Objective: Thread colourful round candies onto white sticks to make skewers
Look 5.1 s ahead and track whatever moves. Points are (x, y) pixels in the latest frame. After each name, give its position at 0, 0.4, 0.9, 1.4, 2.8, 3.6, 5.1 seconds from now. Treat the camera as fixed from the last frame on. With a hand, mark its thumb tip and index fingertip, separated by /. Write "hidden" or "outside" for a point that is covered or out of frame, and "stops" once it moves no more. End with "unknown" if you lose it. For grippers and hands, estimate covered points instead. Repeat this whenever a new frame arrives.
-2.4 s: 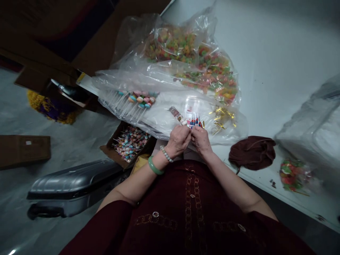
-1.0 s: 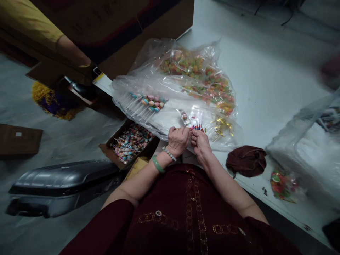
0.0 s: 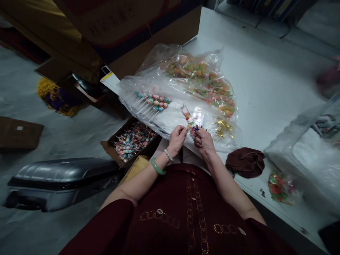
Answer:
wrapped candy skewer: (189, 120) (185, 126) (189, 126) (192, 126) (186, 124) (186, 124) (184, 121)
left hand: (189, 128)/(188, 133) (186, 120)/(186, 123) (193, 122)/(192, 125) (193, 132)/(189, 126) (194, 136)/(193, 138) (190, 135)/(191, 137) (188, 128)/(186, 132)
right hand: (194, 129)/(196, 133) (191, 134)/(193, 139) (196, 130)/(195, 136) (194, 133)/(195, 139) (192, 132)/(194, 136) (191, 137)/(194, 139) (186, 134)/(189, 137)

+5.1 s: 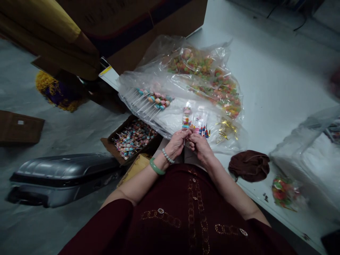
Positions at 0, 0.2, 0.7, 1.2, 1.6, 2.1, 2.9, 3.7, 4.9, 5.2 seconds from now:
wrapped candy skewer: (186, 122) (183, 119) (184, 130) (198, 128) (191, 126) (197, 125) (193, 125) (192, 124) (197, 135) (190, 166)
left hand: (191, 130)/(189, 134) (192, 127)/(192, 128) (194, 137)/(196, 134) (194, 137)/(189, 143) (189, 131)/(185, 139) (195, 134)/(190, 139) (191, 132)/(187, 139) (190, 130)/(185, 138) (192, 140)/(188, 145) (178, 155)/(175, 155)
right hand: (189, 135)/(191, 139) (188, 137)/(187, 133) (189, 139)/(189, 139) (195, 132)/(195, 131) (209, 135)/(206, 136) (193, 143)/(189, 144) (195, 140)/(193, 143) (191, 140)/(189, 143) (187, 145)/(188, 135) (183, 159)/(180, 158)

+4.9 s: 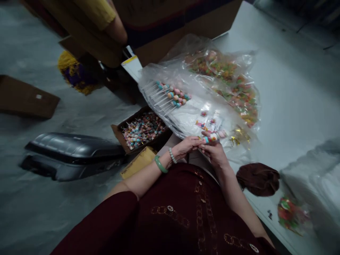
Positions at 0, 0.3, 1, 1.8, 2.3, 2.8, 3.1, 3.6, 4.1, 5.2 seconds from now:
wrapped candy skewer: (212, 137) (202, 167) (190, 127) (165, 136) (164, 138) hidden hidden hidden hidden hidden
colourful candy skewer: hidden hidden hidden hidden hidden hidden hidden (177, 110) (197, 126) (230, 99)
left hand: (207, 142)/(201, 146) (193, 154)/(189, 153) (181, 141)/(182, 144) (160, 124)/(166, 132) (165, 146)/(168, 140) (151, 115)/(154, 111) (163, 92)/(163, 94) (172, 124)/(175, 129) (195, 145)/(192, 151) (199, 73)/(197, 74)
right hand: (200, 145)/(201, 136) (195, 159)/(192, 157) (185, 139)/(184, 141) (175, 136)/(175, 139) (166, 136)/(170, 139) unknown

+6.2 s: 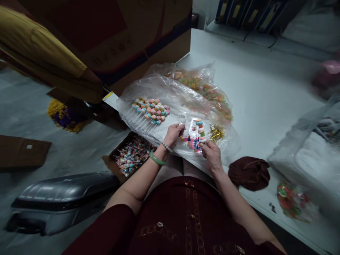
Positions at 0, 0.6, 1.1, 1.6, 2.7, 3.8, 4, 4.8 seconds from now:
colourful candy skewer: (201, 130) (193, 127) (196, 127) (194, 129) (191, 129) (188, 140) stops
small printed clear wrapper: (184, 132) (190, 143) (189, 140) (189, 141) (187, 141) (175, 130) (174, 129) (173, 132)
left hand: (186, 125)/(183, 131) (194, 140)/(191, 140) (187, 132)/(187, 135) (193, 134)/(190, 135) (188, 134)/(188, 138) (172, 125)/(172, 127) stops
right hand: (199, 143)/(200, 145) (194, 139)/(194, 139) (193, 140)/(195, 141) (189, 139)/(189, 138) (189, 139)/(189, 141) (199, 152)/(196, 148) (197, 151)/(195, 149) (195, 151)/(194, 149)

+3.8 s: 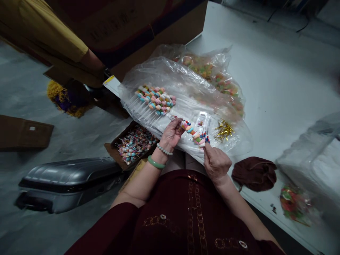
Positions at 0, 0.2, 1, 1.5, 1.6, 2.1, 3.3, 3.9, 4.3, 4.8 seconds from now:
colourful candy skewer: (195, 136) (196, 136) (195, 137) (194, 138) (190, 138) (195, 137) (199, 128) (200, 126) (198, 124) (230, 120)
small printed clear wrapper: (181, 123) (181, 123) (179, 125) (178, 127) (177, 126) (177, 126) (184, 128) (186, 130) (185, 128) (184, 127)
left hand: (179, 118)/(178, 120) (179, 118)/(178, 121) (178, 119)/(178, 123) (180, 123)/(180, 125) (179, 122)/(179, 124) (174, 121)/(176, 123) (184, 124)/(185, 125) (187, 126)/(188, 127) (192, 130)/(192, 130) (183, 124)/(184, 127)
right hand: (206, 150)/(203, 145) (205, 148)/(202, 146) (202, 148)/(200, 145) (201, 149)/(198, 149) (199, 150)/(196, 149) (201, 148)/(199, 146) (200, 139)/(200, 139) (200, 139)/(198, 136) (198, 138)/(196, 134) (219, 133)/(217, 133)

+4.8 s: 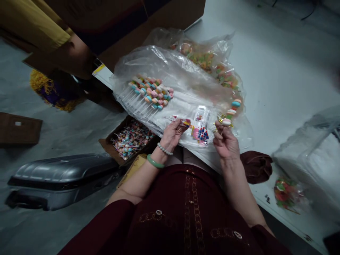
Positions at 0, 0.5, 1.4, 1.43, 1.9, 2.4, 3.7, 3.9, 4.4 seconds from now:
colourful candy skewer: (231, 114) (197, 129) (198, 128) (198, 128) (198, 128) (198, 129) (193, 133) stops
small printed clear wrapper: (182, 121) (183, 120) (181, 120) (181, 120) (180, 120) (181, 121) (182, 123) (183, 122) (188, 126)
left hand: (181, 118)/(182, 121) (176, 118)/(181, 117) (175, 119)/(179, 119) (175, 119)/(179, 119) (176, 119)/(180, 119) (178, 120)/(180, 120) (186, 123)/(188, 124) (187, 124)/(189, 128) (191, 128)/(192, 128)
right hand: (218, 128)/(216, 128) (206, 142)/(203, 140) (207, 140)/(203, 139) (207, 140)/(203, 139) (206, 140)/(204, 139) (208, 142)/(204, 140) (202, 144)/(201, 145) (199, 144)/(197, 144) (197, 142)/(196, 143)

